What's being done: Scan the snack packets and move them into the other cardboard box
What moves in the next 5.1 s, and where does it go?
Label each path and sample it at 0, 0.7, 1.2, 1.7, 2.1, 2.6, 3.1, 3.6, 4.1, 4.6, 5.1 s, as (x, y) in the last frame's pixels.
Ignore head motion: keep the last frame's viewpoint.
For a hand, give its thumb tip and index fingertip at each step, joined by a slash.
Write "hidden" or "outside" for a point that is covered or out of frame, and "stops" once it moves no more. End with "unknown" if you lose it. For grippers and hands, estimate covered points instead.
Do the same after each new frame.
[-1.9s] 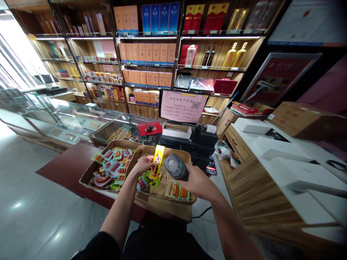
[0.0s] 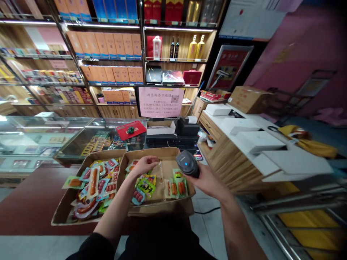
gray handheld barcode scanner: (188, 163) (191, 167) (190, 168) (178, 174) (170, 174) (166, 173) (164, 160) (173, 162) (183, 169) (185, 172) (189, 175)
green snack packet: (173, 188) (166, 185) (161, 182) (150, 164) (146, 165) (140, 161) hidden hidden hidden hidden hidden
green snack packet: hidden hidden hidden (162, 185) (162, 185) (162, 185) (162, 185) (162, 185) (162, 185) (164, 183) (161, 169)
right hand: (186, 174)/(185, 167) (194, 178)/(191, 173) (192, 178)/(189, 172) (182, 187)/(177, 178) (174, 188)/(170, 180) (168, 185)/(164, 175) (162, 169)/(163, 162) (171, 172)/(172, 165) (182, 178)/(181, 171) (186, 183)/(183, 175) (191, 186)/(186, 177)

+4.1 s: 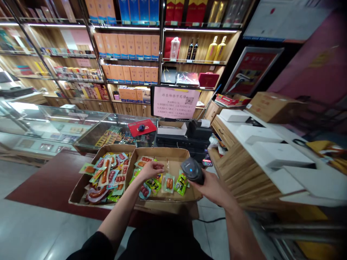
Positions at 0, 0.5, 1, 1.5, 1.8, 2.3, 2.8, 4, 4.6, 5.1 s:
gray handheld barcode scanner: (192, 170) (194, 174) (197, 178) (185, 179) (180, 177) (175, 175) (168, 162) (195, 177) (200, 170) (192, 170)
green snack packet: (169, 183) (171, 183) (169, 168) (160, 163) (158, 158) (154, 156) (111, 154) hidden hidden hidden
yellow and red sausage packet: hidden hidden (167, 184) (167, 184) (167, 184) (167, 184) (167, 184) (167, 184) (168, 181) (162, 165)
left hand: (166, 171)/(164, 168) (171, 187)/(165, 184) (171, 172)/(164, 172) (159, 164)/(153, 160) (155, 160)/(149, 158) (152, 158)/(149, 154) (110, 155)/(108, 153) (173, 176)/(170, 170) (170, 190)/(171, 182) (164, 166)/(160, 161)
right hand: (190, 180)/(190, 172) (195, 185)/(191, 177) (199, 189)/(194, 180) (187, 191)/(183, 182) (181, 189)/(178, 180) (175, 187)/(173, 176) (166, 172)/(167, 165) (197, 187)/(196, 180) (199, 181)/(200, 173) (192, 178)/(190, 175)

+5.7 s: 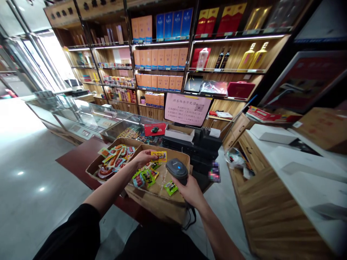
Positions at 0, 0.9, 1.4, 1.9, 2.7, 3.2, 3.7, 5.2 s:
gray handheld barcode scanner: (177, 170) (168, 167) (164, 166) (189, 180) (202, 184) (193, 182) (185, 176) (168, 165)
yellow and red sausage packet: (158, 155) (131, 149) hidden hidden hidden hidden hidden hidden
green snack packet: (171, 188) (171, 188) (171, 188) (171, 188) (174, 186) (171, 163) (165, 155) hidden
left hand: (159, 158)/(157, 154) (132, 150)/(131, 147) (109, 147)/(108, 146) (152, 160)/(152, 157) (175, 188)/(176, 176) (172, 164)/(167, 163) (166, 155)/(162, 154) (113, 141)/(111, 141)

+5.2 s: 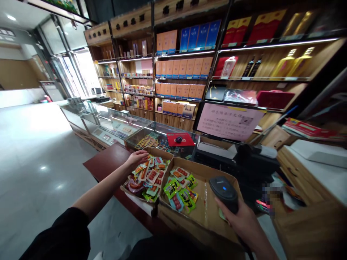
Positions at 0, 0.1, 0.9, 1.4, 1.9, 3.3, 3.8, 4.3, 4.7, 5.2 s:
gray handheld barcode scanner: (224, 192) (230, 195) (296, 229) (306, 236) (273, 219) (199, 192) (199, 182) (227, 197) (262, 220) (281, 237)
green snack packet: (222, 214) (222, 214) (222, 214) (225, 212) (204, 188) (176, 167) hidden hidden hidden hidden
left hand: (150, 154)/(147, 153) (155, 155)/(152, 154) (232, 205)/(226, 197) (227, 225)/(229, 212) (212, 194)/(210, 190) (176, 166)/(174, 164) (148, 155)/(146, 155) (184, 169)/(181, 166) (193, 188)/(196, 179) (197, 184)/(195, 180)

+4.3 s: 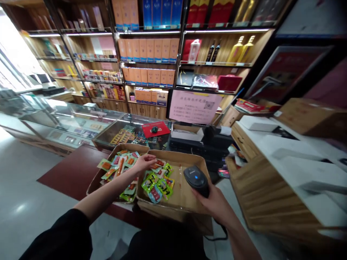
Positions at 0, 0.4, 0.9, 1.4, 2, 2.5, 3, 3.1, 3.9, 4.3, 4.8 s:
gray handheld barcode scanner: (196, 180) (222, 193) (234, 202) (227, 201) (231, 207) (228, 208) (207, 189) (204, 187) (167, 152) (174, 158) (184, 164)
green snack packet: (167, 170) (169, 169) (168, 167) (179, 168) (181, 169) (179, 170) (151, 168) (146, 166) (115, 164) stops
left hand: (158, 161)/(156, 159) (170, 176)/(171, 167) (173, 172)/(171, 168) (184, 170)/(177, 168) (186, 173)/(181, 169) (184, 174)/(178, 171) (154, 170)/(150, 169) (148, 169)/(144, 169) (161, 164)/(162, 160) (165, 171)/(165, 163) (168, 157)/(167, 157)
right hand: (192, 188)/(193, 177) (221, 206)/(217, 191) (236, 215)/(228, 200) (230, 216)/(221, 198) (233, 222)/(224, 203) (229, 223)/(220, 204) unknown

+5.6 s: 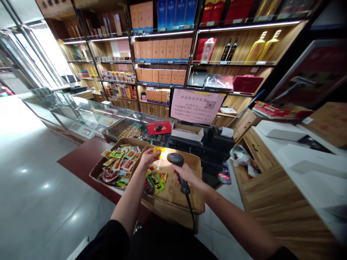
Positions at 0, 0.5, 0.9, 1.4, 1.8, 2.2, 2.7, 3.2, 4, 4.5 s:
gray handheld barcode scanner: (176, 160) (175, 159) (172, 159) (169, 157) (177, 161) (187, 167) (188, 168) (190, 164) (160, 157) (151, 150)
small yellow snack packet: (160, 152) (161, 154) (149, 148) (135, 148) hidden hidden hidden hidden hidden hidden
small yellow snack packet: (162, 176) (162, 176) (162, 176) (162, 176) (162, 176) (163, 176) (169, 155) (169, 155) (132, 147) hidden
left hand: (161, 152)/(157, 152) (162, 152)/(157, 152) (150, 147)/(147, 147) (137, 150)/(137, 147) (158, 161)/(160, 158) (162, 179)/(164, 172) (169, 156)/(163, 157) (168, 155)/(164, 154) (131, 145)/(129, 146) (146, 157)/(149, 157)
right hand: (170, 165)/(174, 171) (169, 164)/(174, 170) (165, 164)/(170, 170) (162, 161)/(167, 168) (170, 166)/(175, 172) (182, 173)/(187, 178) (183, 176)/(189, 182) (184, 172)/(189, 176) (153, 163)/(160, 167) (144, 156)/(150, 159)

